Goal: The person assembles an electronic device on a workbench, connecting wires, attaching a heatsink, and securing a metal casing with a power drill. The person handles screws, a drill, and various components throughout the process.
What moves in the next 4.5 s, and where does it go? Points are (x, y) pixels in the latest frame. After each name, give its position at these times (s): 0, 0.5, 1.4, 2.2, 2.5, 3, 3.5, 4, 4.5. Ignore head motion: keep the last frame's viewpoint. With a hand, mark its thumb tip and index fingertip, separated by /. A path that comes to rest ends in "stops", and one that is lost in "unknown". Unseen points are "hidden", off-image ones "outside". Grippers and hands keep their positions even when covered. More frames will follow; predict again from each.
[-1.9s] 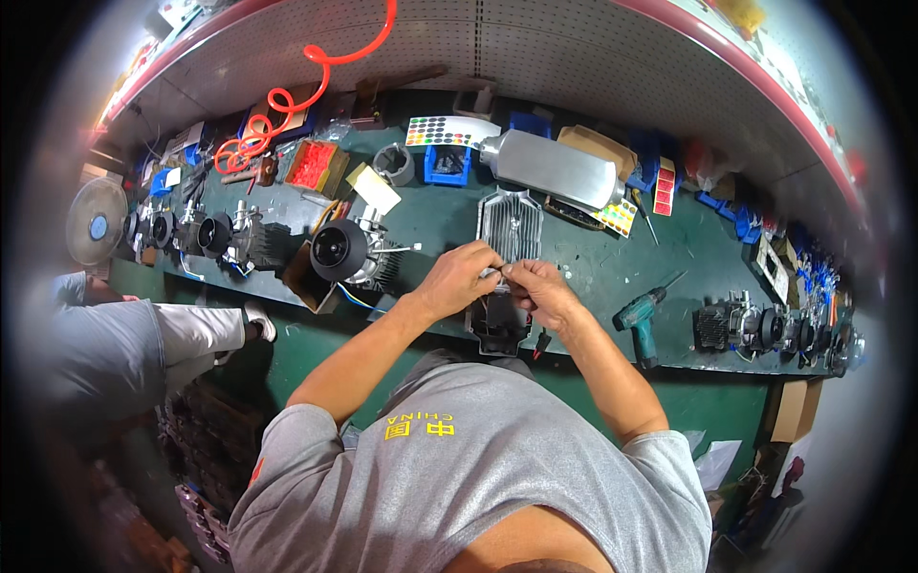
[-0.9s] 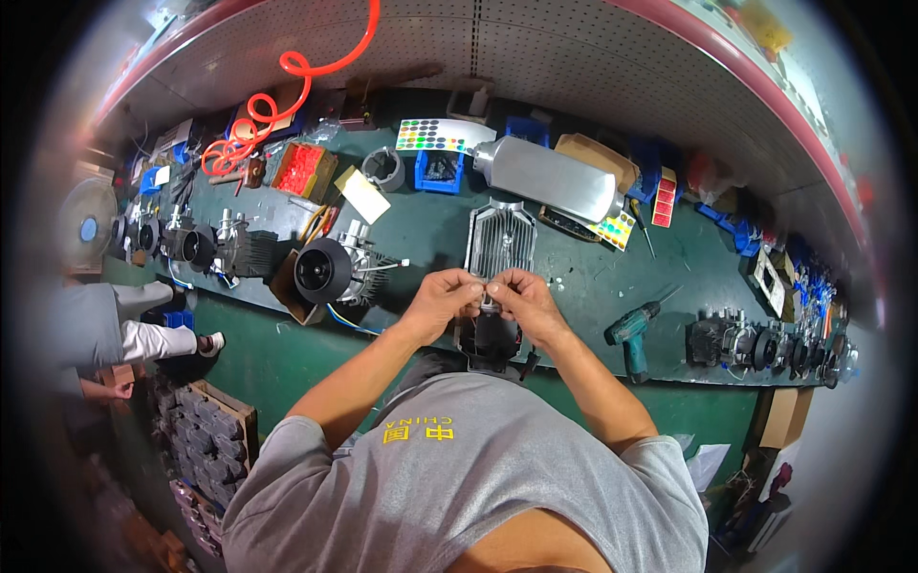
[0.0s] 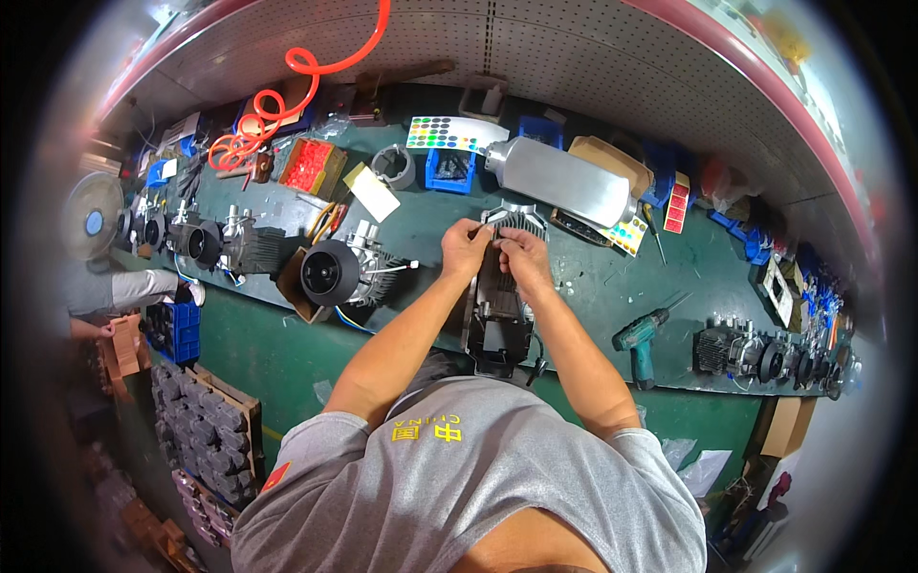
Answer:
left hand: (488, 227)/(484, 234) (513, 260)/(515, 249) (455, 289)/(454, 280) (471, 301)/(471, 291) (471, 302)/(474, 291) (469, 302)/(470, 292) (471, 289)/(467, 288) (480, 296)/(480, 298) (535, 253)/(538, 248)
right hand: (504, 239)/(498, 233) (548, 231)/(515, 237) (463, 274)/(461, 276) (479, 291)/(478, 286) (480, 289)/(483, 286) (479, 289)/(481, 291) (473, 279)/(473, 285) (486, 292)/(491, 295) (543, 244)/(542, 248)

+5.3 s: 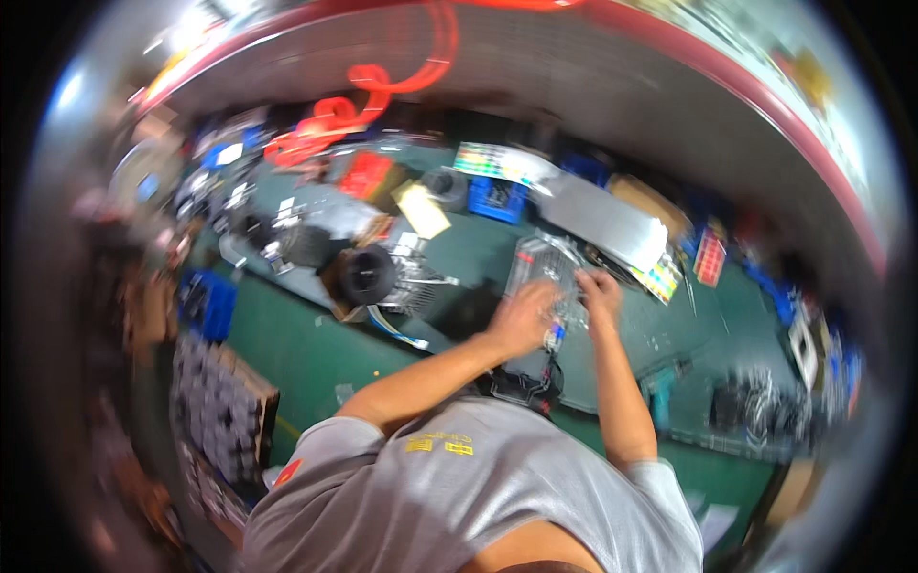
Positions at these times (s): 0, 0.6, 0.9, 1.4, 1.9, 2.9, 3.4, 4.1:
left hand: (557, 319)/(562, 291) (574, 349)/(580, 306) stops
right hand: (584, 276)/(584, 275) (592, 271)/(595, 277) (591, 270)/(594, 276) (591, 271)/(595, 276) (592, 271)/(596, 275) (596, 317)/(584, 314) (588, 341)/(577, 343) (649, 283)/(656, 281)

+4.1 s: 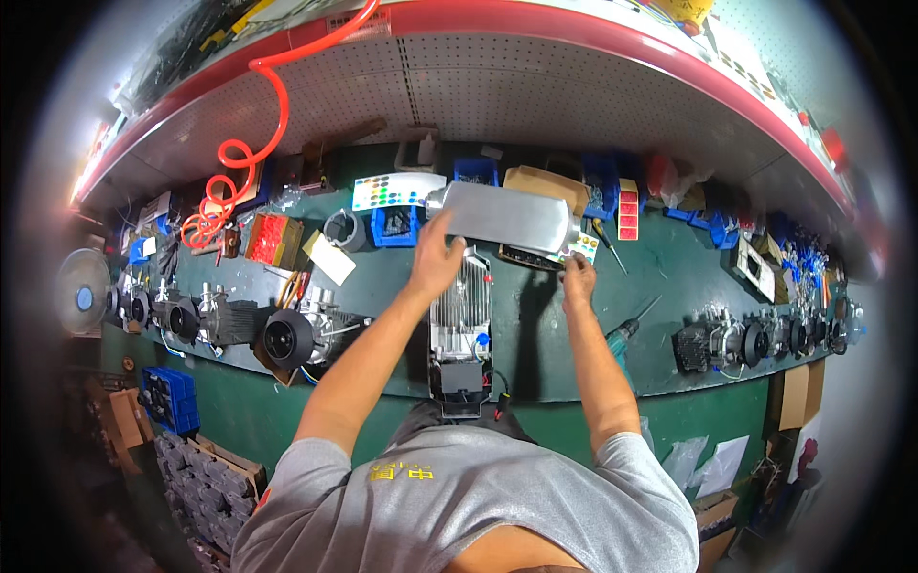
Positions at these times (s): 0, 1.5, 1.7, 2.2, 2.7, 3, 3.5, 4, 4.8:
silver metal casing cover: (503, 216) (464, 294) (452, 317) (444, 329) (446, 329) (444, 330) (444, 330) (445, 328) (456, 330)
left hand: (461, 245)/(451, 215) (392, 374)/(395, 377) (420, 415)/(422, 420) (446, 419)/(450, 423) (452, 414)/(453, 420) (462, 415)/(444, 417) (468, 414)/(446, 409) (470, 411)/(447, 406) (513, 402)/(504, 379)
right hand: (563, 258)/(571, 253) (558, 236)/(545, 213) (515, 237)/(493, 217) (464, 239)/(446, 231) (465, 242)/(449, 234) (465, 244)/(449, 234) (466, 246)/(450, 235) (543, 298)/(540, 290) (598, 360)/(623, 341)

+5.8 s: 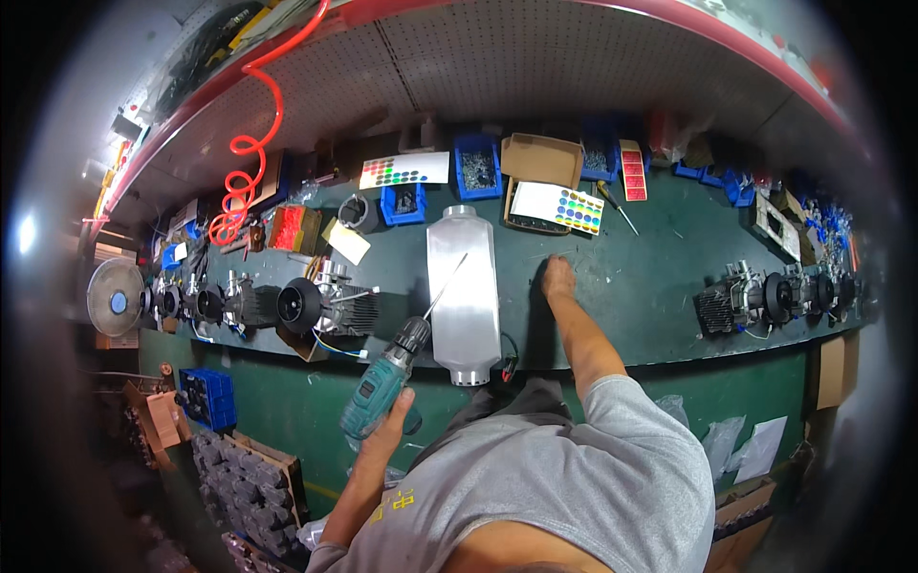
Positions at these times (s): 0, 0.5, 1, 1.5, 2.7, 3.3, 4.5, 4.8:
teal cordless drill: (382, 387) (376, 350) (396, 322) (397, 217) (450, 189) (455, 193) (449, 175) (454, 180)
small metal screw: hidden (514, 269) (530, 265) (495, 225) hidden hidden hidden hidden
left hand: (408, 394)/(400, 378) (399, 368)/(400, 353) (421, 337)/(421, 327) (418, 241)/(409, 222) (449, 208)/(450, 192) (456, 210)/(452, 196) (454, 205)/(456, 194) (462, 203)/(469, 190)
right hand: (552, 269)/(551, 263) (519, 278)/(515, 270) (537, 265)/(529, 258) (504, 231)/(492, 224) (425, 251)/(433, 263) (418, 257)/(425, 265) stops

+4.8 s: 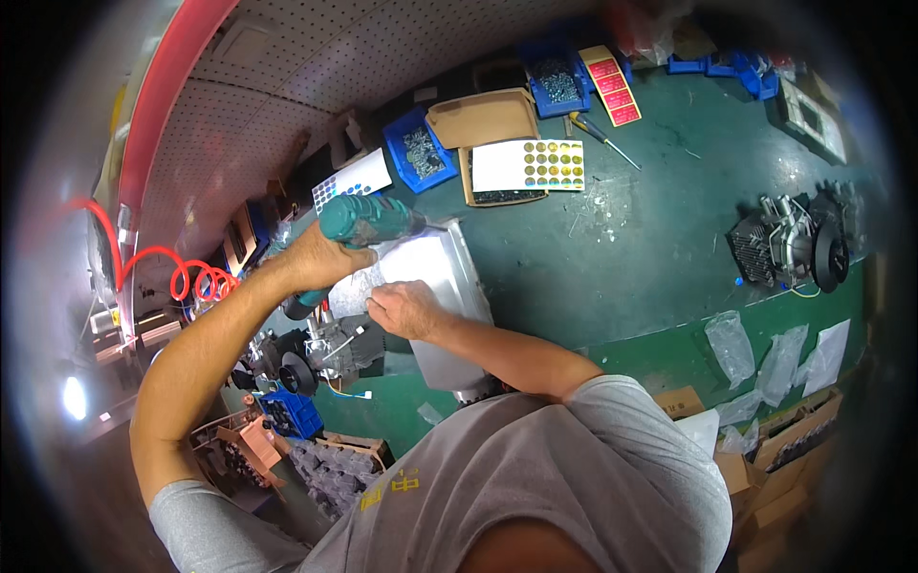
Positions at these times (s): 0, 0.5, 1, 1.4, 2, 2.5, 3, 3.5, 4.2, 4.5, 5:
teal cordless drill: (366, 221) (377, 220) (316, 253) (322, 301) (377, 382) (380, 436) (381, 466) (384, 462) (435, 422) (441, 416) (448, 398)
small metal screw: hidden hidden hidden hidden hidden (489, 360) (474, 413) (483, 393) (494, 358) hidden hidden
left hand: (374, 257)/(381, 232) (374, 253)/(377, 235) (348, 288)/(344, 269) (355, 324)/(350, 307) (405, 400)/(399, 379) (404, 454)/(401, 434) (396, 482)/(395, 469) (399, 476)/(394, 467) (409, 439)/(412, 421) (416, 435)/(415, 417) (428, 427)/(430, 406)
right hand: (372, 304)/(383, 305) (374, 302)/(386, 304) (367, 305)/(376, 305) (388, 299)/(403, 304) (524, 262)/(524, 256) (496, 358)/(493, 356) (479, 408)/(477, 411) (494, 388)/(487, 392) (491, 376)/(494, 349) (477, 378)/(486, 357) (461, 376)/(467, 368)

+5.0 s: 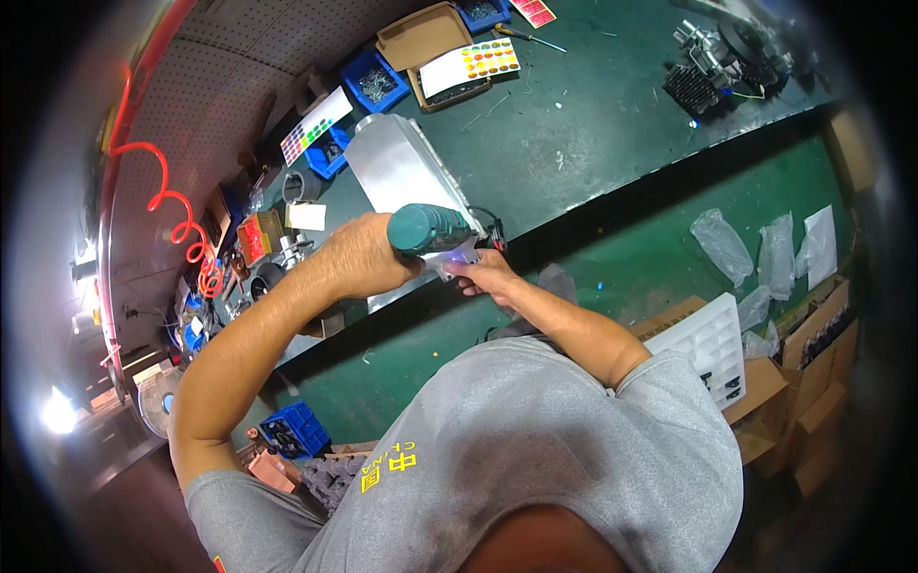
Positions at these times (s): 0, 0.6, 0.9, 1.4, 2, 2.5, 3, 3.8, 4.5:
teal cordless drill: (427, 229) (389, 276) (292, 243) (298, 140) (326, 107) (314, 104) (303, 111) (268, 269) (266, 176)
left hand: (410, 270)/(410, 250) (390, 308)/(385, 274) (315, 267)/(302, 238) (318, 159)/(313, 150) (328, 131)/(327, 115) (323, 123)/(323, 105) (316, 129)/(311, 113) (290, 266)/(294, 268) (282, 197)/(277, 196)
right hand: (447, 266)/(453, 264) (461, 266)/(466, 264) (493, 235)/(497, 241) (434, 131)/(431, 131) (417, 134)/(407, 132) (417, 133)/(406, 133) (409, 128)/(405, 130) (376, 131)/(371, 132) (362, 132)/(352, 148)

